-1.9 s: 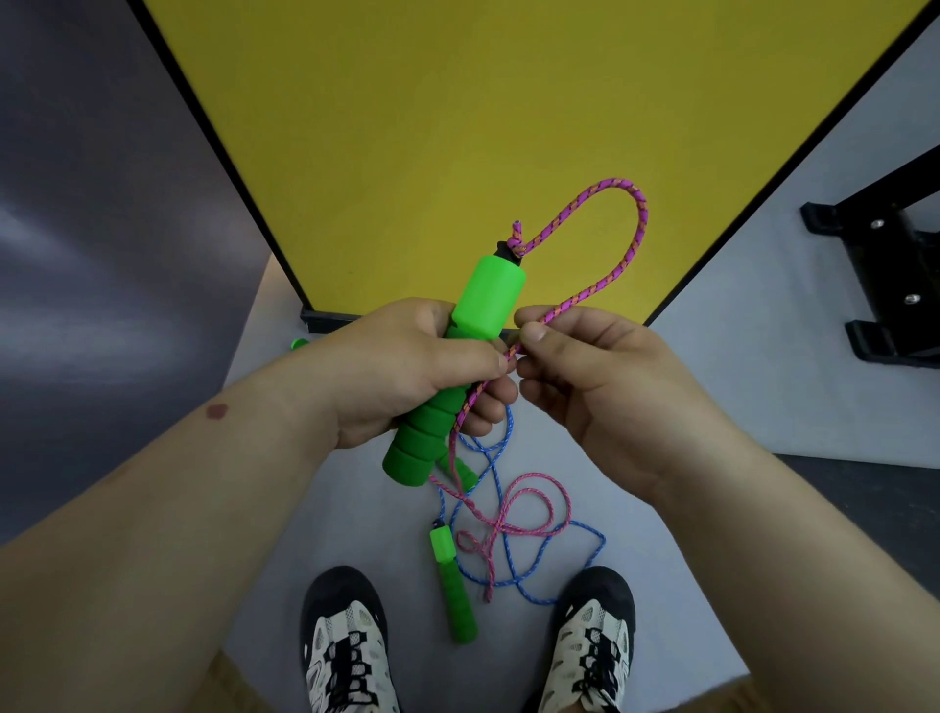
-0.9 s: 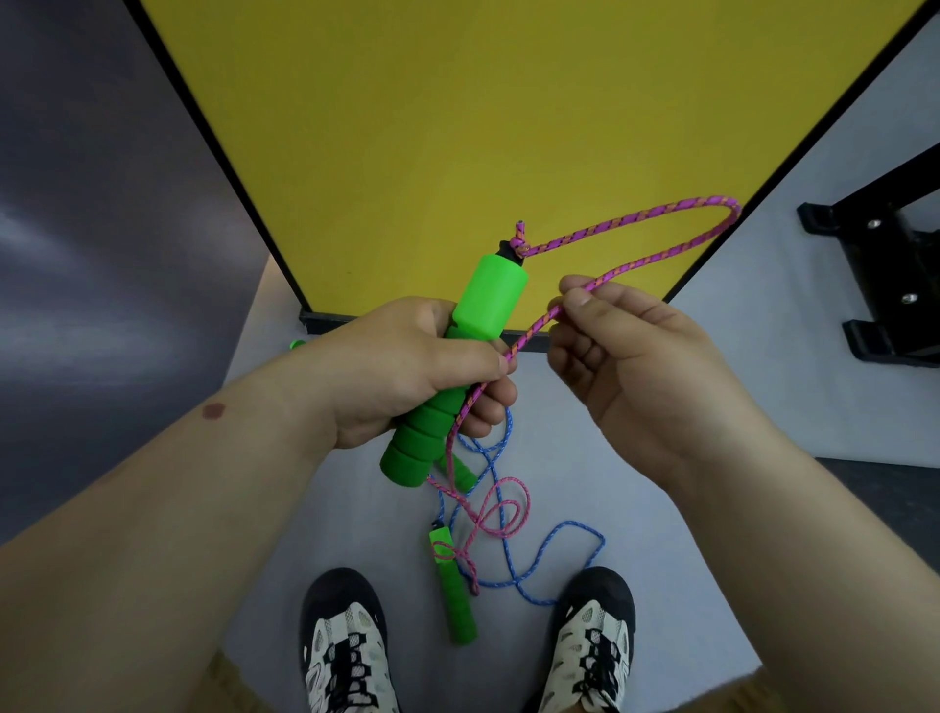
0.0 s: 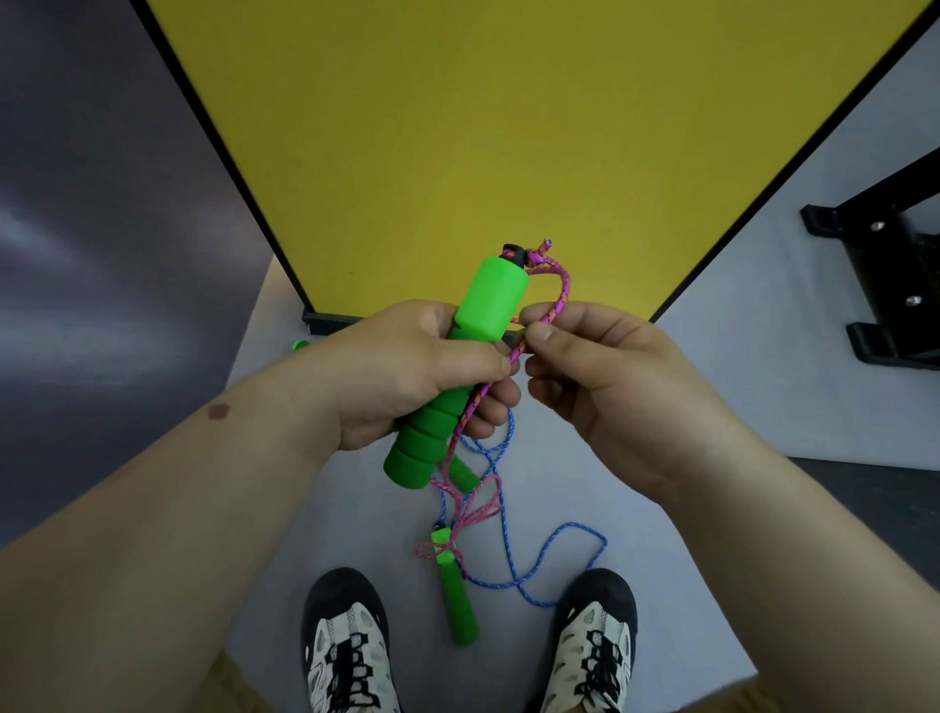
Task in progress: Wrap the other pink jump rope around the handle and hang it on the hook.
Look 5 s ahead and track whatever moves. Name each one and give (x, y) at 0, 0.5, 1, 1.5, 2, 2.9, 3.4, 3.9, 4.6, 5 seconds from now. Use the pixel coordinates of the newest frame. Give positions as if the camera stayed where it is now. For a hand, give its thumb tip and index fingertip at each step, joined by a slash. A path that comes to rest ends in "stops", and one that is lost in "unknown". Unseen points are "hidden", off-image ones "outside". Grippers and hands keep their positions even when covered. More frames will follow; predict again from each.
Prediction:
right hand: (528, 334)/(519, 323) (542, 317)/(536, 324) (571, 300)/(567, 309) (568, 305)/(562, 303) (545, 321)/(540, 311) (569, 303)/(563, 302) (583, 293)/(576, 294) (558, 310)/(549, 308) (565, 305)/(557, 301) (532, 328)/(523, 328)

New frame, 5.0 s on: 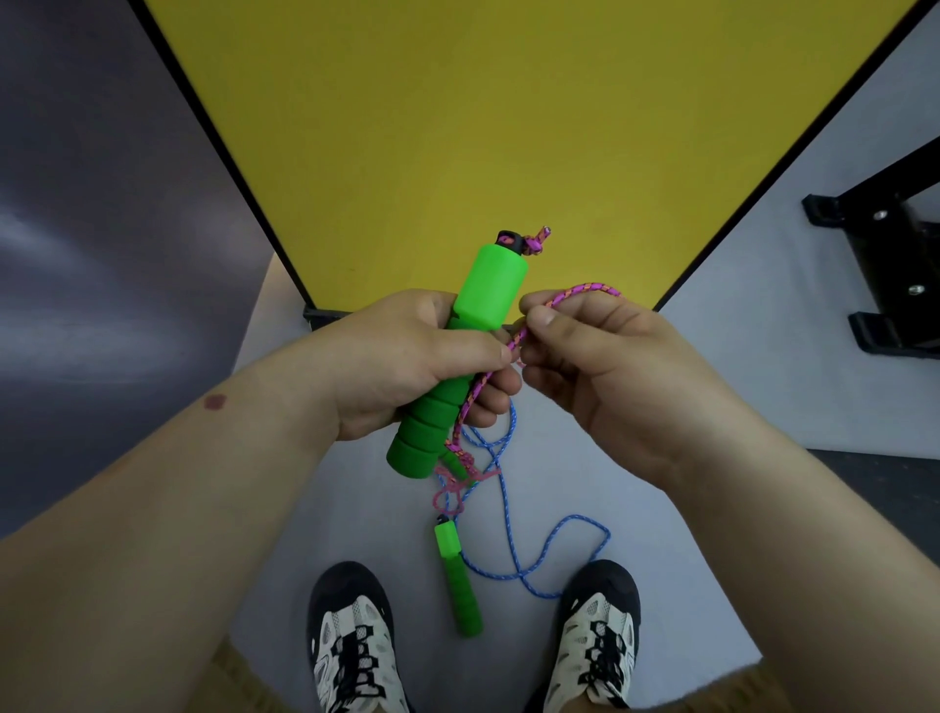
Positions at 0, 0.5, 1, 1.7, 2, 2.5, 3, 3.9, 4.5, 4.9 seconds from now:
left hand: (512, 357)/(513, 360) (521, 363)/(514, 358) (510, 356)/(511, 359) (511, 355)/(512, 357) (516, 361)/(512, 360) (516, 357)/(513, 357) (521, 363)/(511, 360) (517, 362)/(514, 358) (510, 364)/(512, 354) (514, 376)/(512, 356)
right hand: (531, 318)/(522, 318) (552, 297)/(537, 302) (578, 279)/(565, 287) (569, 286)/(559, 294) (559, 298)/(551, 296) (538, 310)/(529, 316) (548, 296)/(536, 303) (576, 282)/(568, 283) (580, 278)/(577, 286) (530, 320)/(526, 320)

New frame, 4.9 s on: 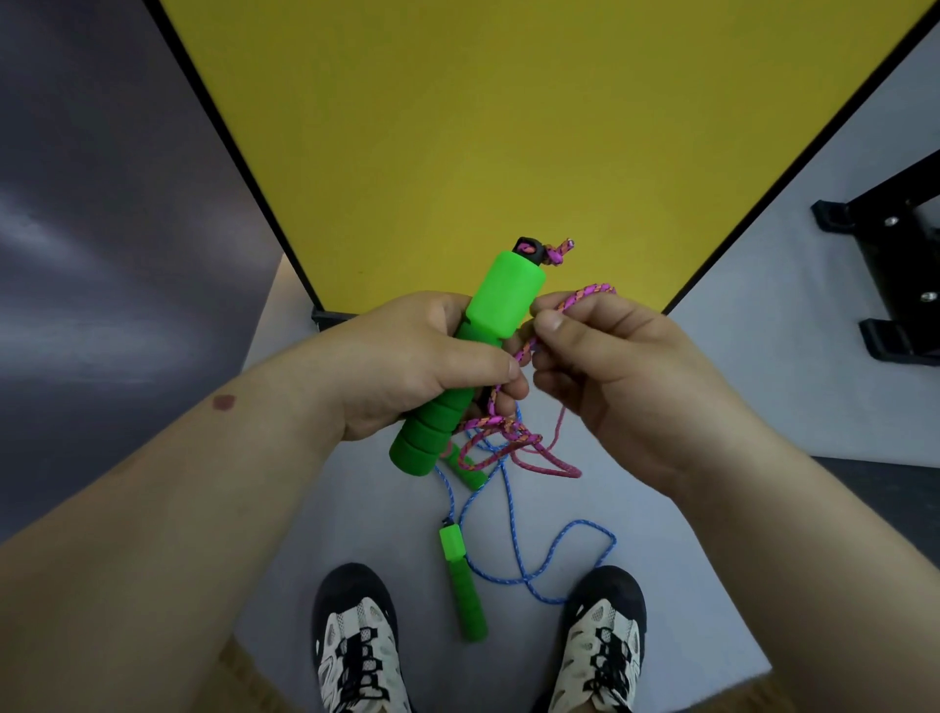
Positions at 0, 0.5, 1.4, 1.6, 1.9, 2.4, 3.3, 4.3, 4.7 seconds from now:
pink jump rope with green handles: (482, 332) (480, 336) (471, 348) (471, 321) (478, 334) (478, 322) (479, 332) (477, 338) (475, 353)
left hand: (523, 379)/(521, 359) (532, 380)/(529, 353) (489, 397)/(510, 360) (507, 368)/(523, 330) (525, 367)/(520, 349) (521, 354)/(521, 354) (518, 364)/(521, 352) (515, 381)/(527, 367) (515, 401)/(522, 378)
right hand: (540, 324)/(536, 323) (574, 288)/(579, 304) (565, 302)/(562, 310) (560, 304)/(557, 310) (565, 296)/(562, 306) (549, 315)/(538, 309) (565, 299)/(562, 300) (549, 311)/(546, 318) (632, 247)/(640, 272)

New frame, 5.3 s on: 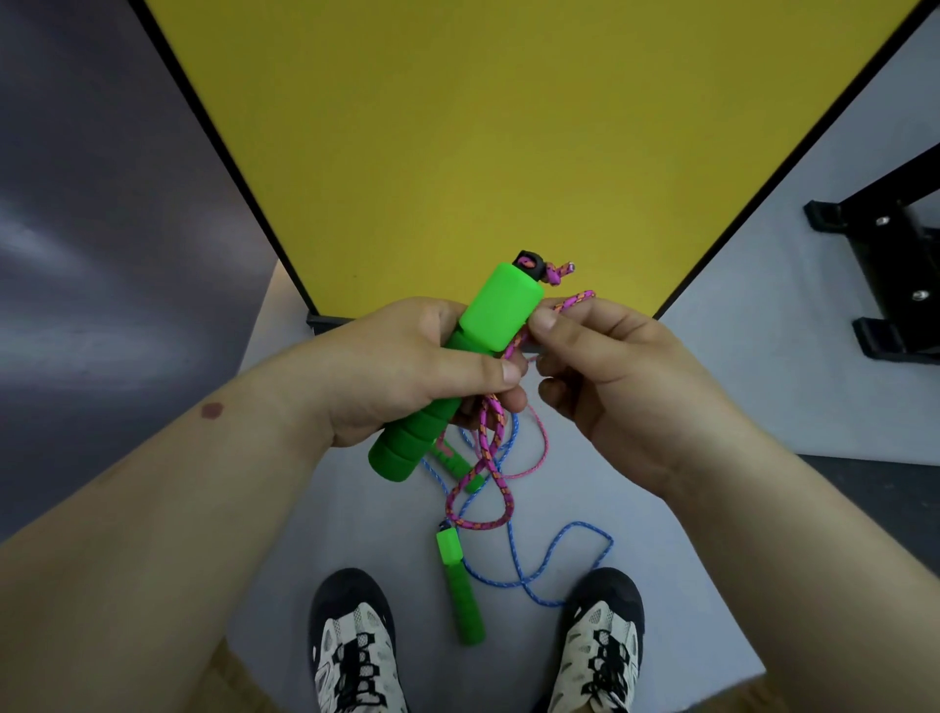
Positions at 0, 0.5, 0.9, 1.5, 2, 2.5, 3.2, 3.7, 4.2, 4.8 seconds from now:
pink jump rope with green handles: (473, 343) (467, 334) (471, 347) (471, 353) (468, 348) (465, 341) (459, 344) (455, 335) (459, 325) (459, 326)
left hand: (526, 381)/(520, 373) (515, 372)/(513, 368) (511, 384)/(521, 375) (514, 398)/(531, 389) (507, 396)/(534, 383) (502, 386)/(530, 373) (499, 408)/(516, 359) (492, 380)/(503, 360) (501, 357)/(508, 352) (505, 362)/(509, 349)
right hand: (533, 318)/(535, 329) (531, 324)/(520, 326) (585, 279)/(583, 284) (586, 280)/(581, 285) (567, 290)/(574, 302) (539, 313)/(542, 323) (582, 273)/(583, 287) (601, 271)/(598, 278) (570, 282)/(551, 279) (574, 279)/(563, 279)

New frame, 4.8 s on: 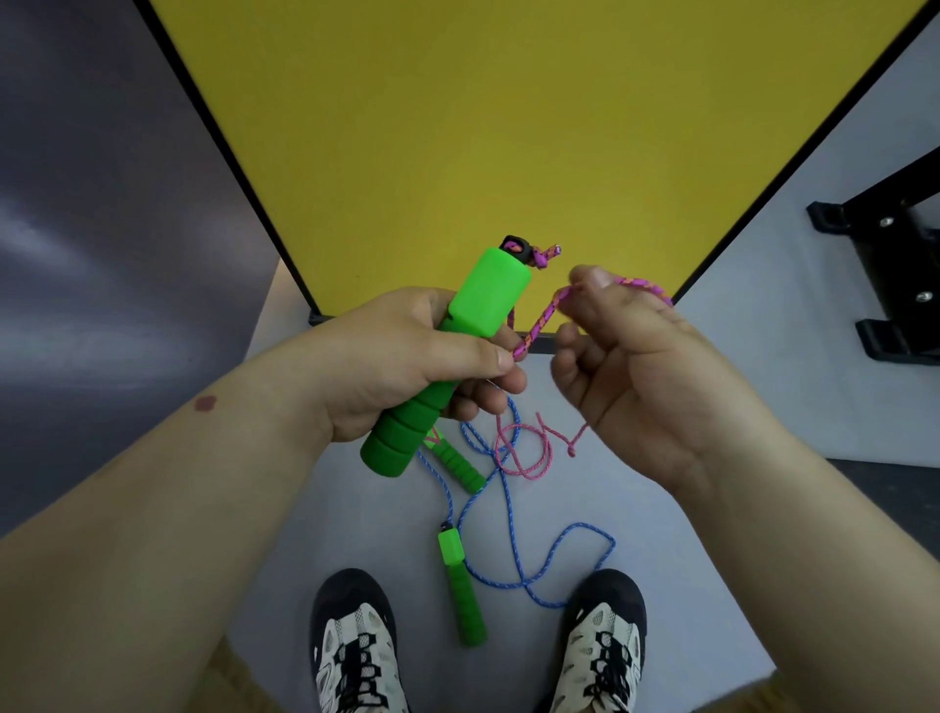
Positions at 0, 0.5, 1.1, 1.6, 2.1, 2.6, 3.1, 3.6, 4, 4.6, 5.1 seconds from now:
left hand: (509, 362)/(513, 349) (510, 358)/(517, 357) (516, 362)/(520, 364) (516, 378)/(522, 379) stops
right hand: (579, 279)/(567, 279) (591, 274)/(571, 271) (573, 285)/(552, 285) (592, 271)/(576, 274) (607, 268)/(596, 264) (615, 259)/(609, 259) (610, 260)/(601, 266) (590, 277)/(583, 272) (562, 290)/(559, 296) (563, 296)/(561, 295) (548, 303)/(551, 306)

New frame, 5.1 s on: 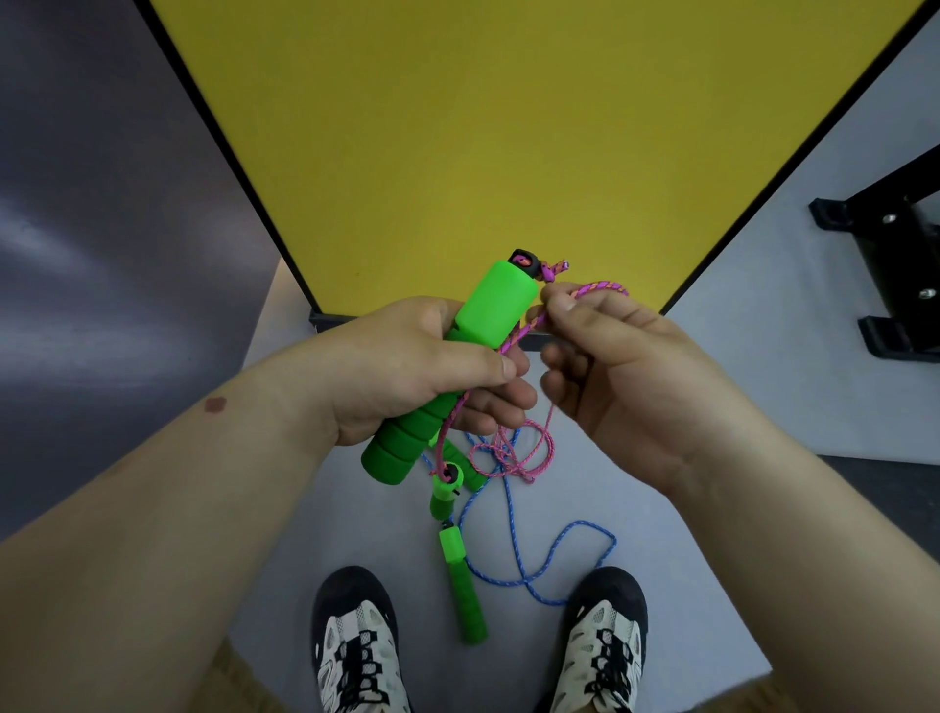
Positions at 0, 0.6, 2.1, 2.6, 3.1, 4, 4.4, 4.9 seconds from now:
pink jump rope with green handles: (468, 335) (468, 334) (458, 342) (443, 396) (479, 368) (496, 363) (501, 346) (485, 338)
left hand: (517, 372)/(523, 371) (514, 372)/(521, 372) (493, 384)/(509, 360) (475, 381)/(509, 359) (462, 391)/(489, 311) (459, 365)/(487, 316) (457, 358)/(470, 318) (446, 358)/(449, 318)
right hand: (548, 299)/(551, 302) (559, 294)/(558, 295) (593, 266)/(591, 277) (650, 252)/(654, 260) (545, 295)/(558, 263) (531, 329)/(510, 287) (551, 294)/(524, 300) (543, 330)/(525, 295)

